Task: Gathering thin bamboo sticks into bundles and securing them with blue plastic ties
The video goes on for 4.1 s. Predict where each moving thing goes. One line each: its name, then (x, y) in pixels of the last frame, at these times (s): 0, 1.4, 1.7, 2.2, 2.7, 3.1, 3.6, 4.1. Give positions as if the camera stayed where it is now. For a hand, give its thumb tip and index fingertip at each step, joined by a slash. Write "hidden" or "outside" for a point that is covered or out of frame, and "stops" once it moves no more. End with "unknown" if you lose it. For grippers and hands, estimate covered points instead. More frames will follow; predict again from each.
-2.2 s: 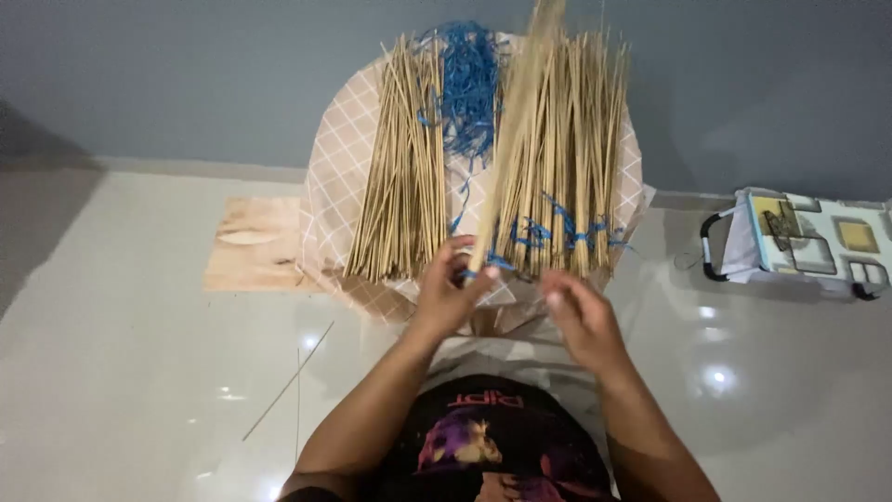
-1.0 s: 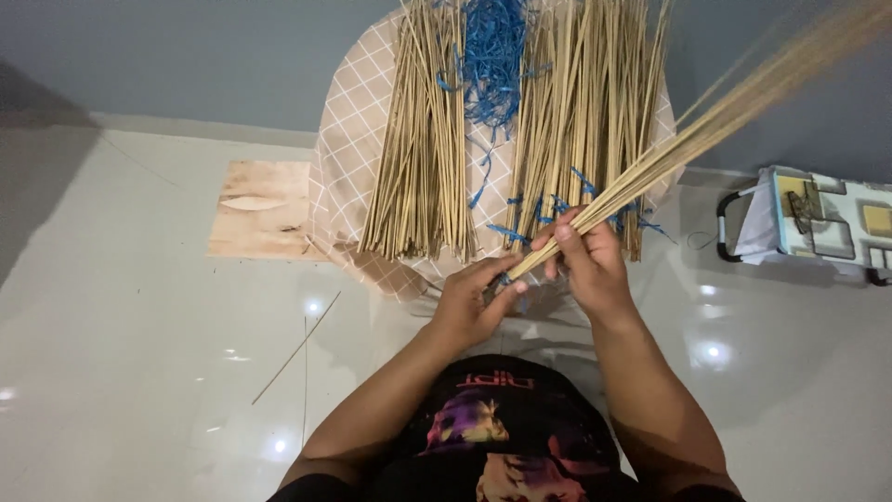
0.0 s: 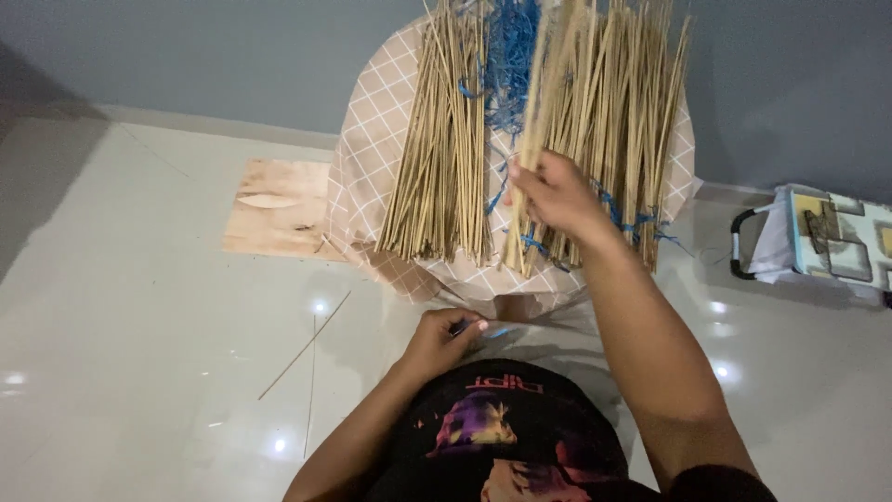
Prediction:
blue plastic tie: (481, 330) (490, 207) (539, 82) hidden hidden hidden hidden hidden
bundle of thin bamboo sticks: hidden (565, 136) (565, 136) (565, 136) (565, 136) (566, 132) (551, 153) (472, 199)
blue plastic tie: (535, 244) (535, 244) (535, 244) (535, 244) (535, 244) (520, 231) (498, 250) (384, 321)
left hand: (484, 324)/(483, 323) (491, 218)/(496, 210) (527, 107)/(520, 56) (525, 228)/(498, 242) (517, 260)/(505, 256) (518, 250)/(510, 230) (490, 258)/(500, 263) (366, 340)/(384, 326)
right hand: (520, 170)/(514, 173) (604, 347)/(598, 356) (578, 352)/(572, 359) (579, 347)/(570, 349) (565, 351)/(559, 356) (562, 334)/(560, 320) (540, 261)/(555, 227) (534, 265)/(549, 229)

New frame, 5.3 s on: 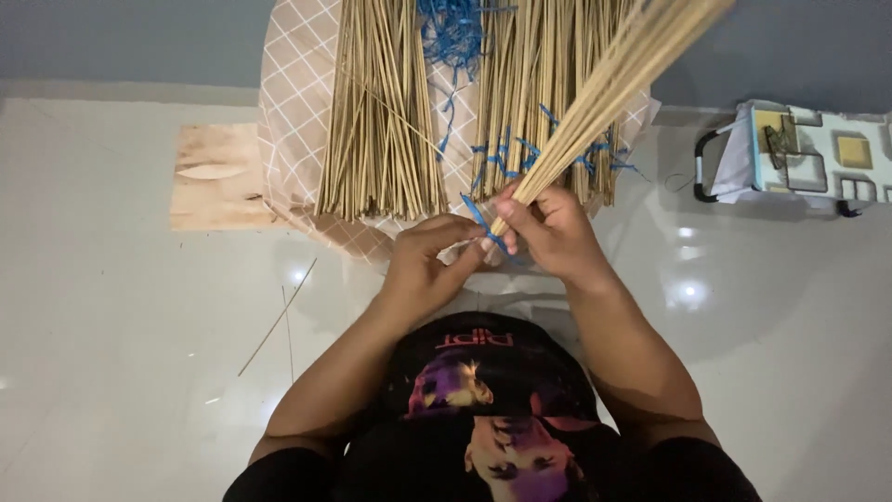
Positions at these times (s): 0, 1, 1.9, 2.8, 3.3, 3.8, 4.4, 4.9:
bundle of thin bamboo sticks: (602, 105) (559, 92) (693, 158) (452, 31) (418, 71) hidden hidden hidden
blue plastic tie: (492, 237) (504, 263) (483, 254) (365, 248) (370, 248) (377, 187) hidden hidden
left hand: (487, 246)/(489, 240) (488, 268)/(492, 261) (467, 253)/(477, 250) (381, 276)/(380, 270) (376, 278)/(378, 274) (405, 214)/(404, 213) (512, 131)/(489, 130) (495, 130)/(482, 138)
right hand: (504, 201)/(502, 204) (506, 218)/(494, 196) (526, 238)/(523, 236) (446, 78)/(452, 114) (425, 131)/(459, 152) (539, 254)/(531, 256) (579, 278)/(568, 283) (557, 287)/(546, 289)

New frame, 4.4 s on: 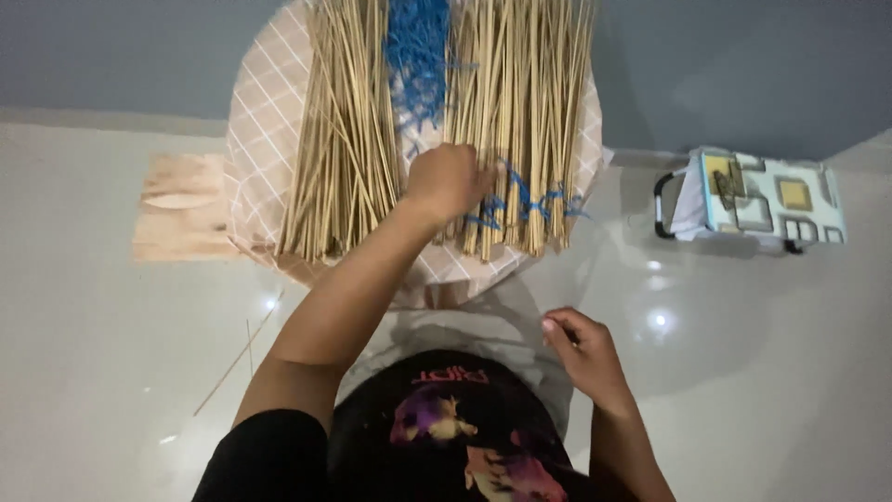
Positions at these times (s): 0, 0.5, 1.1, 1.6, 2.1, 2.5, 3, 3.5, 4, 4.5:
bundle of thin bamboo sticks: hidden (480, 111) (504, 135) (627, 154) (648, 161) (567, 183) (628, 281) (535, 129) (420, 113) (406, 124)
blue plastic tie: hidden hidden (454, 309) (485, 266) (477, 268) (483, 300) (470, 273) (372, 348) (340, 341) (364, 320)
left hand: (486, 181)/(464, 178) (469, 182)/(457, 187) (464, 274)/(456, 249) (481, 289)/(479, 257) (471, 272)/(477, 262) (471, 300)/(468, 301) (426, 251)/(432, 250) (350, 279)/(342, 289) (326, 295)/(325, 297) (334, 291)/(332, 287)
right hand: (548, 322)/(537, 326) (527, 330)/(516, 332) (517, 302)/(504, 289) (544, 207)/(539, 202) (528, 228)/(523, 224) (529, 232)/(517, 228) (578, 274)/(556, 291) (503, 135)/(507, 163) (423, 143)/(433, 138) (419, 174)/(432, 145)

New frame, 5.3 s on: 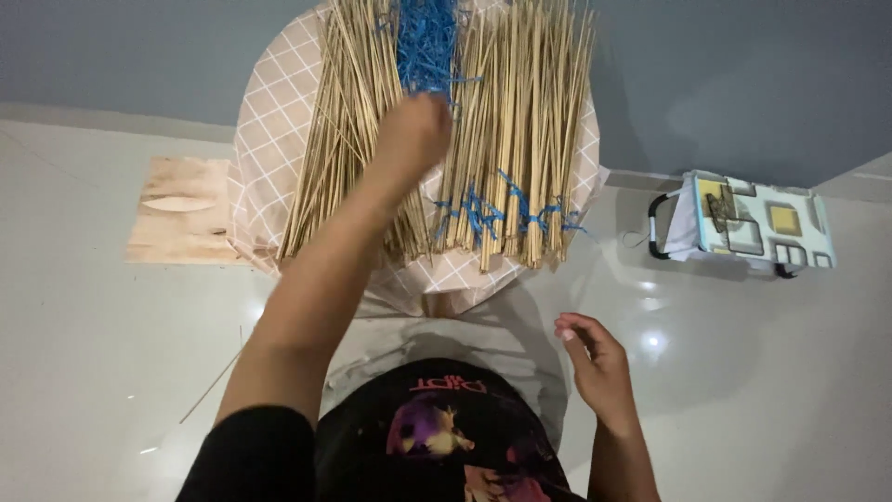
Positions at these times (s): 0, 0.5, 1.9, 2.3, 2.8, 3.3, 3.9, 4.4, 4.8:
bundle of thin bamboo sticks: hidden (465, 124) (585, 149) (615, 177) (597, 154) (539, 189) (530, 202) (516, 206) (555, 209)
blue plastic tie: hidden hidden (466, 278) (460, 277) (470, 289) (474, 314) (480, 324) (483, 334) (471, 318)
left hand: (440, 113)/(441, 125) (444, 203)/(436, 183) (467, 298)/(457, 259) (461, 288)/(455, 261) (458, 294)/(465, 291) (463, 308)/(462, 300) (460, 331)/(471, 329) (474, 335)/(462, 332) (460, 321)/(457, 316)
right hand: (567, 335)/(561, 322) (531, 333)/(523, 320) (501, 239)/(495, 215) (504, 246)/(503, 214) (496, 253)/(505, 206) (493, 258)/(493, 204) (500, 270)/(491, 215) (495, 273)/(481, 225) (506, 278)/(499, 229)

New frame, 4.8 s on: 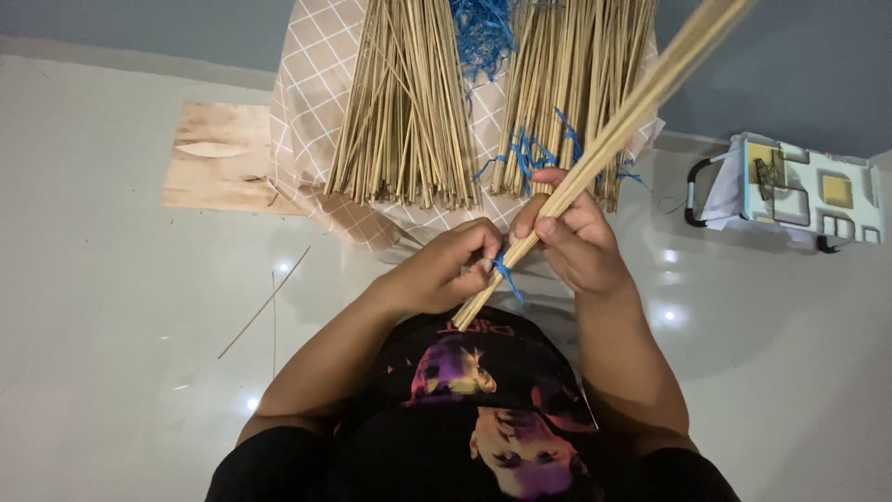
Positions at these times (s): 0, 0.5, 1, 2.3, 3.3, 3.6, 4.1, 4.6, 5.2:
bundle of thin bamboo sticks: (599, 156) (654, 140) (689, 158) (701, 225) (462, 87) (449, 90) hidden hidden hidden
blue plastic tie: (502, 266) (510, 251) (511, 251) (496, 284) (431, 298) (429, 305) (416, 297) hidden hidden
left hand: (490, 269)/(487, 264) (506, 268)/(509, 250) (497, 277)/(495, 253) (468, 271)/(476, 291) (406, 293)/(413, 298) (404, 298)/(412, 302) (416, 291)/(428, 291) (481, 67)/(479, 68) (526, 170)/(512, 159)
right hand: (541, 225)/(537, 174) (556, 219)/(562, 195) (564, 232)/(575, 216) (693, 254)/(720, 220) (451, 119)/(488, 109) (442, 123)/(474, 110) (564, 255)/(561, 231) (595, 282)/(594, 260) (568, 282)/(564, 264)

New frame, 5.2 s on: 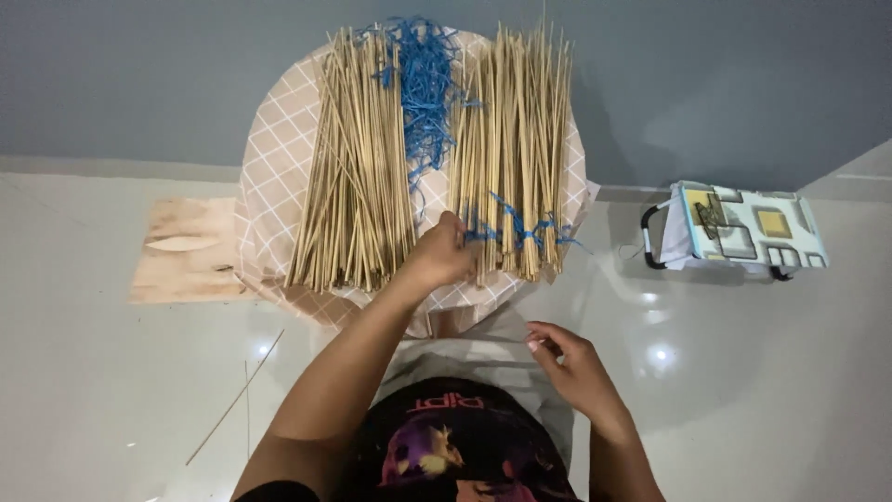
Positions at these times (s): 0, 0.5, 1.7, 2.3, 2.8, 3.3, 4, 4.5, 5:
bundle of thin bamboo sticks: (466, 146) (465, 151) (542, 210) (510, 212) (492, 240) (594, 258) (473, 145) (418, 163) hidden
blue plastic tie: hidden (459, 228) (465, 308) (468, 324) (465, 340) (448, 318) (374, 393) (364, 402) (344, 382)
left hand: (477, 246)/(465, 235) (466, 260)/(464, 261) (458, 329)/(454, 292) (454, 328)/(456, 323) (457, 334)/(455, 326) (429, 317)/(437, 316) (398, 383)/(411, 382) (391, 382)/(395, 380) (380, 359)/(391, 357)
right hand: (532, 348)/(528, 329) (519, 348)/(514, 328) (500, 276)/(487, 254) (478, 290)/(468, 271) (472, 302)/(468, 282) (514, 310)/(511, 299) (456, 151)/(454, 154) (425, 206)/(444, 193) (437, 237)/(441, 216)

